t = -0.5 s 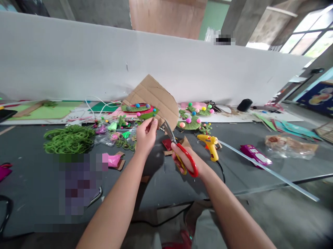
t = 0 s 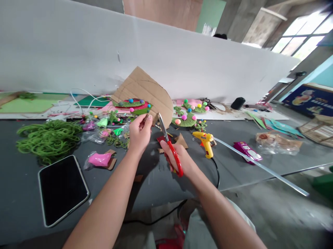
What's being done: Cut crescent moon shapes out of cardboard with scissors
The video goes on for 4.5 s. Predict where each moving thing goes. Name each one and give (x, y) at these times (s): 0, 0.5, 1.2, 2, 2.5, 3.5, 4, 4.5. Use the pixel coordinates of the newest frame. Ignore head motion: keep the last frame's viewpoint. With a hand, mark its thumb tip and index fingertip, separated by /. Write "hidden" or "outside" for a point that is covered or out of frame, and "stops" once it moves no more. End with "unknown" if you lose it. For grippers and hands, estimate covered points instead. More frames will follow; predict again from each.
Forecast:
brown cardboard piece with crescent outline: (145, 89) (144, 97) (144, 97) (148, 103) (148, 104) (135, 108) (141, 108) (154, 111)
scissors with red and yellow handles: (168, 142) (169, 146) (169, 147) (172, 147) (180, 146) (176, 147) (174, 145) (189, 137)
left hand: (154, 115)/(154, 121) (153, 115)/(152, 125) (156, 115)/(155, 126) (157, 114)/(155, 126) (162, 118)/(161, 127) (156, 116)/(153, 129) (160, 118)/(159, 130) (150, 117)/(151, 119)
right hand: (160, 142)/(169, 157) (161, 146)/(171, 160) (162, 146)/(167, 162) (163, 149)/(176, 161) (171, 152)/(184, 159) (168, 155)/(179, 160) (167, 146)/(176, 158) (187, 133)/(185, 151)

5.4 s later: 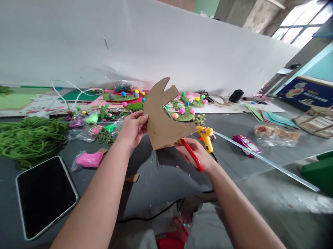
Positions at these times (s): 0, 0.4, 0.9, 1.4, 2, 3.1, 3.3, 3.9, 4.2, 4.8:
brown cardboard piece with crescent outline: (159, 121) (159, 121) (163, 126) (167, 131) stops
scissors with red and yellow handles: (183, 142) (184, 143) (188, 146) (192, 149) (190, 149) (188, 145) (189, 146) (189, 147) stops
left hand: (151, 117)/(149, 114) (151, 117)/(149, 113) (156, 120)/(153, 117) (158, 123)/(157, 120) stops
right hand: (173, 147)/(180, 152) (175, 147)/(182, 155) (175, 150)/(183, 155) (179, 153)/(188, 158) (177, 152)/(184, 159) (180, 150)/(185, 158) (182, 150)/(188, 158) (181, 152)/(184, 157) (181, 152)/(185, 157) (179, 151)/(188, 159)

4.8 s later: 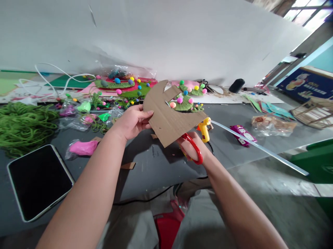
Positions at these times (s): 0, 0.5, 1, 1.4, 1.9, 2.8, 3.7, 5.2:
left hand: (155, 113)/(154, 110) (154, 112)/(152, 108) (153, 112)/(153, 107) (157, 115)/(157, 111) (160, 117)/(160, 113) (161, 115)/(160, 112) (160, 115)/(159, 112) (156, 110)/(156, 107)
right hand: (176, 140)/(184, 147) (173, 141)/(184, 149) (175, 138)/(186, 148) (175, 141)/(184, 149) (175, 143)/(184, 147) (173, 142)/(182, 153) (175, 142)/(181, 148) (175, 135)/(183, 147)

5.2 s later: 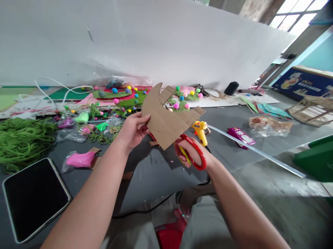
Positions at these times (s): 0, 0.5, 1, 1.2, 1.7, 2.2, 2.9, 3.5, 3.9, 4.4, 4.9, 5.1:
brown cardboard piece with crescent outline: (162, 120) (166, 124) (165, 122) (167, 123) (170, 126) (166, 127) (168, 121) (169, 125) (152, 129) (153, 119) (145, 125) (146, 130)
scissors with red and yellow handles: (183, 139) (187, 143) (184, 143) (186, 146) (193, 149) (190, 153) (179, 146) (201, 153) (201, 127) (187, 144) (201, 131) (194, 138)
left hand: (152, 118)/(152, 115) (156, 121)/(156, 118) (157, 120)/(155, 118) (159, 122)/(158, 119) (153, 114)/(156, 117) (150, 109)/(150, 111) (148, 109)/(150, 110) (148, 109)/(149, 107) (142, 104)/(142, 99) (147, 107)/(144, 94) (140, 99)/(136, 89) (137, 98)/(137, 93)
right hand: (172, 142)/(181, 154) (176, 148)/(182, 156) (175, 150)/(185, 160) (174, 148)/(180, 154) (179, 155)/(184, 156) (175, 158)/(181, 159) (169, 150)/(176, 154) (182, 155)/(188, 153) (195, 133)/(201, 145) (185, 141)/(189, 167) (196, 131)/(194, 152) (185, 142)/(193, 153)

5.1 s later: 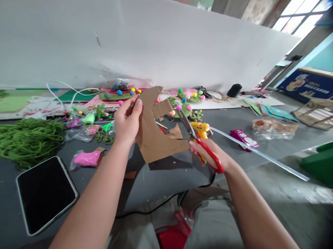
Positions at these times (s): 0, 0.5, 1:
brown cardboard piece with crescent outline: (149, 131) (155, 134) (162, 138)
scissors with red and yellow handles: (196, 139) (186, 143) (193, 146)
left hand: (141, 100)/(141, 95) (148, 104)/(147, 104) (157, 112)/(154, 108)
right hand: (188, 143)/(195, 154) (185, 155)/(189, 158) (190, 159)/(196, 163)

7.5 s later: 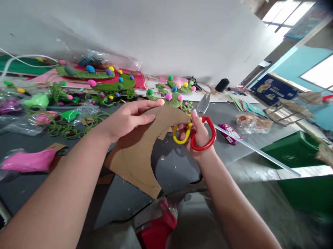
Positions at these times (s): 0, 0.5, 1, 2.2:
brown cardboard piece with crescent outline: (143, 142) (142, 93) (116, 75) (107, 77)
scissors with red and yellow handles: (198, 122) (199, 113) (179, 117) (174, 117)
left hand: (158, 117)/(160, 107) (106, 75)/(85, 74) (138, 93)/(135, 97) (142, 98)/(137, 101)
right hand: (191, 113)/(185, 127) (185, 102)/(186, 111) (163, 105)/(164, 111) (160, 107)/(160, 105)

